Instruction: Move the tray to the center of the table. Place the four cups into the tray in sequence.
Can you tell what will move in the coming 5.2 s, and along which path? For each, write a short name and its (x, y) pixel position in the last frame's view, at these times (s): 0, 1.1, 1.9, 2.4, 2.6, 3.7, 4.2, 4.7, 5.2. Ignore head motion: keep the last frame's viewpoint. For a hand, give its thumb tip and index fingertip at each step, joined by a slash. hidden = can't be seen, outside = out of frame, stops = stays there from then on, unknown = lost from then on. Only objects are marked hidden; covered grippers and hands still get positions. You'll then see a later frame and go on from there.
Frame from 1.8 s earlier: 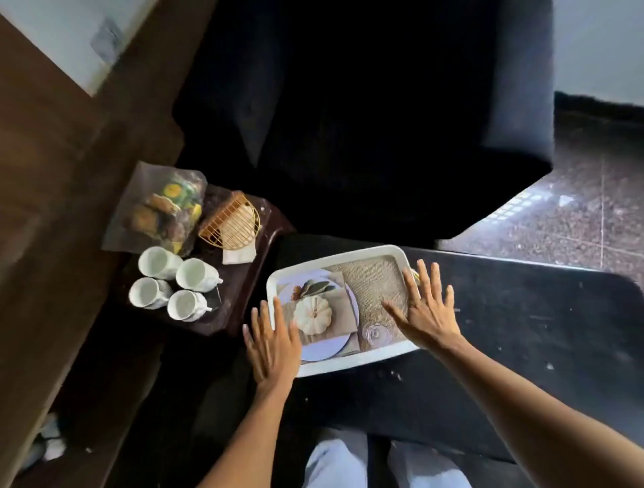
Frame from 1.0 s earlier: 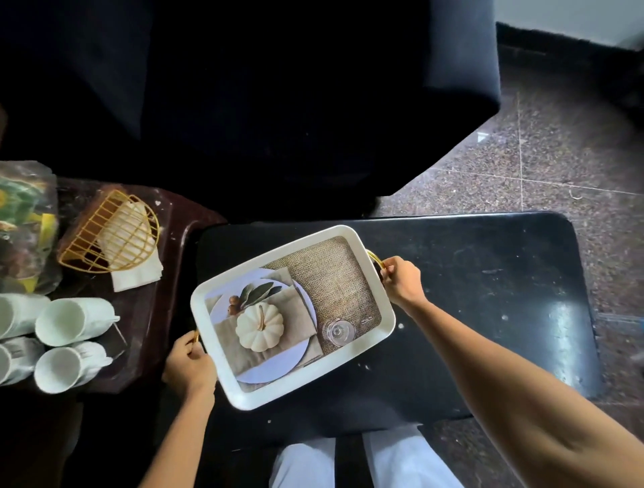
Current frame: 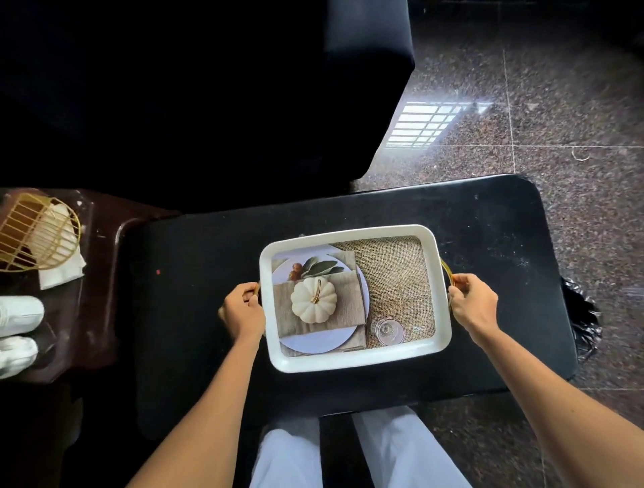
small white cup: (14, 356) (14, 356) (9, 353) (110, 378) (208, 367) (294, 342) (289, 346) stops
white mug with greenish inside: (18, 315) (18, 315) (18, 315) (18, 315) (18, 315) (18, 315) (18, 315) (10, 311) (42, 328)
left hand: (250, 300)/(256, 286) outside outside (69, 398)/(77, 384) (174, 384)/(180, 379) (272, 349)/(276, 350) outside outside outside
right hand: (454, 288)/(452, 283) (70, 379)/(68, 363) (20, 362)/(16, 355) (129, 387)/(119, 386) (230, 374)/(225, 371) (317, 348)/(315, 340) (140, 351)/(133, 345) (15, 325)/(21, 306) (54, 333)/(55, 330)

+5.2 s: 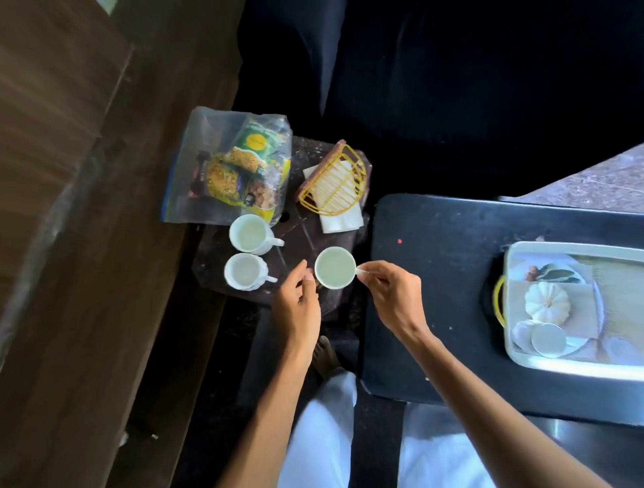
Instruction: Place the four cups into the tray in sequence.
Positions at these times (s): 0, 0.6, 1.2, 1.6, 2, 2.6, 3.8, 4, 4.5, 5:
white mug with greenish inside: (335, 268) (549, 295) (532, 300) stops
small white cup: (245, 272) (245, 272) (245, 272) (245, 272) (245, 272) (245, 272) (533, 308) (599, 321) (600, 340) (581, 346)
left hand: (306, 277)/(305, 263) (531, 302)/(537, 284) (520, 309)/(524, 290) (518, 304)/(517, 288) (385, 292)/(399, 277) (206, 274)/(212, 261) (517, 303)/(519, 291) (583, 318)/(582, 308) (593, 325)/(607, 318) (578, 327)/(596, 323)
right hand: (362, 275)/(359, 272) (575, 305)/(571, 298) (556, 304)/(552, 300) (559, 306)/(555, 298) (495, 286)/(492, 275) (271, 286)/(269, 275) (558, 323)/(567, 316) (623, 331)/(624, 324) (629, 350)/(631, 343) (610, 355)/(607, 346)

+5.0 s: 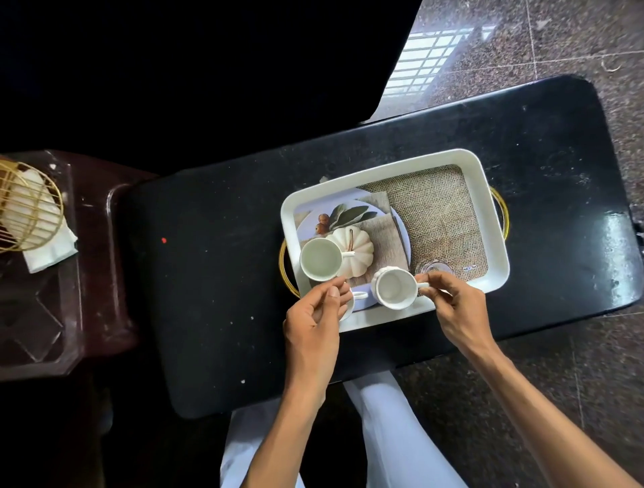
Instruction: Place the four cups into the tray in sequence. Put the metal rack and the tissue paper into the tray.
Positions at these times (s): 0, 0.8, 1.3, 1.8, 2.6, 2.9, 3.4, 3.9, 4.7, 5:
white mug with greenish inside: outside outside outside outside (332, 250) (393, 234) (384, 243) (376, 243) stops
left hand: (333, 289)/(347, 278) (39, 338)/(39, 322) outside outside (227, 280)/(242, 268) (257, 275)/(269, 263) (281, 275)/(295, 264) (158, 285)/(168, 271) (20, 239)/outside (34, 239)/outside
right hand: (424, 289)/(416, 281) (203, 294)/(196, 283) outside outside (354, 260)/(348, 255) (416, 239)/(412, 233) (408, 248)/(405, 244) (394, 241)/(396, 221) (35, 246)/(40, 218) (50, 251)/(61, 223)

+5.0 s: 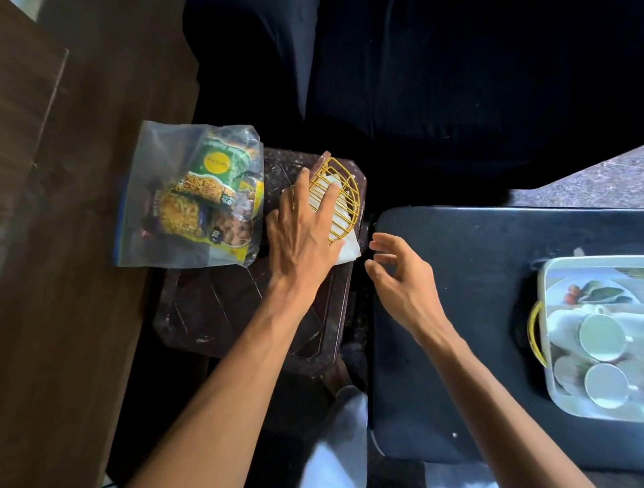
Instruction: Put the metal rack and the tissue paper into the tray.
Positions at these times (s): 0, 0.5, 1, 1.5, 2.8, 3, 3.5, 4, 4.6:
gold wire rack with wooden base: (331, 197) (364, 215) outside outside outside stops
white tissue paper: (342, 231) (342, 231) (342, 231) (342, 231) (342, 231) (342, 231) (342, 231) (341, 228) (612, 324)
left hand: (340, 241)/(329, 179) (390, 255)/(348, 189) outside outside outside/(624, 294) (499, 298)/(500, 282) (299, 250)/(298, 241) (320, 254)/(314, 242) (571, 306)/(566, 293)
right hand: (368, 259)/(374, 234) (425, 234)/(418, 218) outside outside outside outside (359, 241)/(366, 227) (353, 250)/(356, 243) outside

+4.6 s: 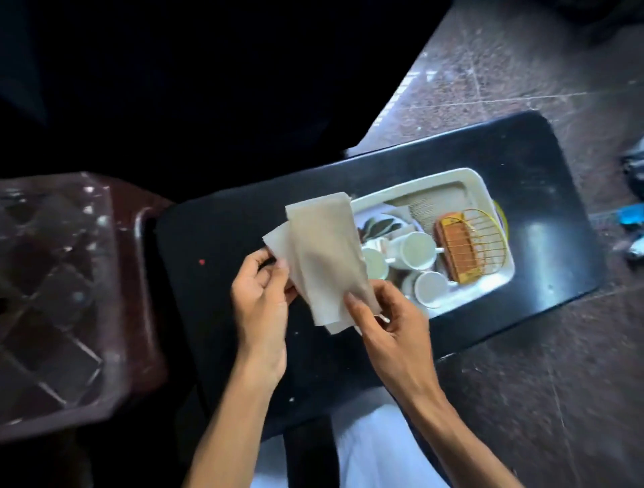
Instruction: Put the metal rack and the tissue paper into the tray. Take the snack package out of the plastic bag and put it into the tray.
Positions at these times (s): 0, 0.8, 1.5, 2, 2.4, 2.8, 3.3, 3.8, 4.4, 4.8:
white tissue paper: (324, 262) (491, 232) (474, 241) stops
clear zip bag with snacks: outside outside outside outside outside outside outside (152, 436) (500, 485) outside
orange and maroon snack package: outside outside outside outside outside outside outside outside (544, 466) (534, 487)
left hand: (283, 259)/(284, 248) (484, 196)/(484, 196) (407, 203)/(405, 195) (131, 298)/(105, 276) outside outside outside outside unknown
right hand: (349, 295)/(349, 302) (522, 273)/(531, 255) (471, 260)/(478, 242) (244, 296)/(251, 246) (40, 341)/(54, 275) outside outside (4, 431)/(82, 439) outside unknown

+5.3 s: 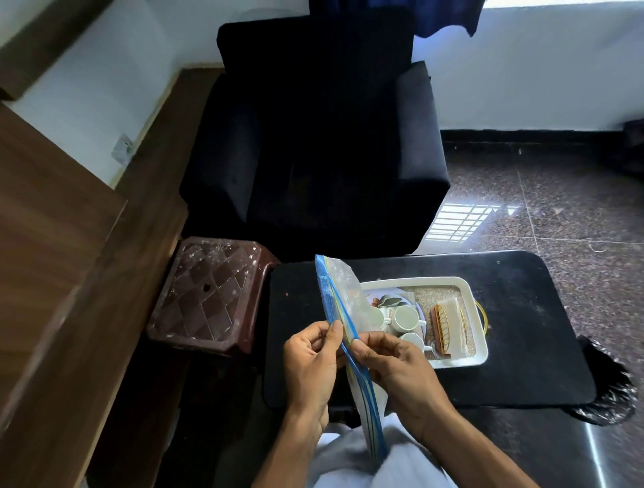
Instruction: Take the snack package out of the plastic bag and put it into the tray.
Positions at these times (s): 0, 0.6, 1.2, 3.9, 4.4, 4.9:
clear zip bag with snacks: (352, 340) (337, 352) (355, 350) (526, 360) (519, 351) (467, 348)
orange and maroon snack package: (341, 334) (334, 338) (360, 347) (559, 320) (552, 324) (552, 324)
left hand: (339, 323)/(353, 331) (288, 321)/(296, 321) (330, 318)/(328, 322) (489, 340)/(493, 329) (505, 321)/(505, 309) (448, 317)/(451, 308)
right hand: (349, 346)/(347, 347) (369, 337)/(362, 333) (389, 331)/(384, 327) (567, 336)/(554, 332) (501, 345)/(479, 343) (482, 333)/(481, 343)

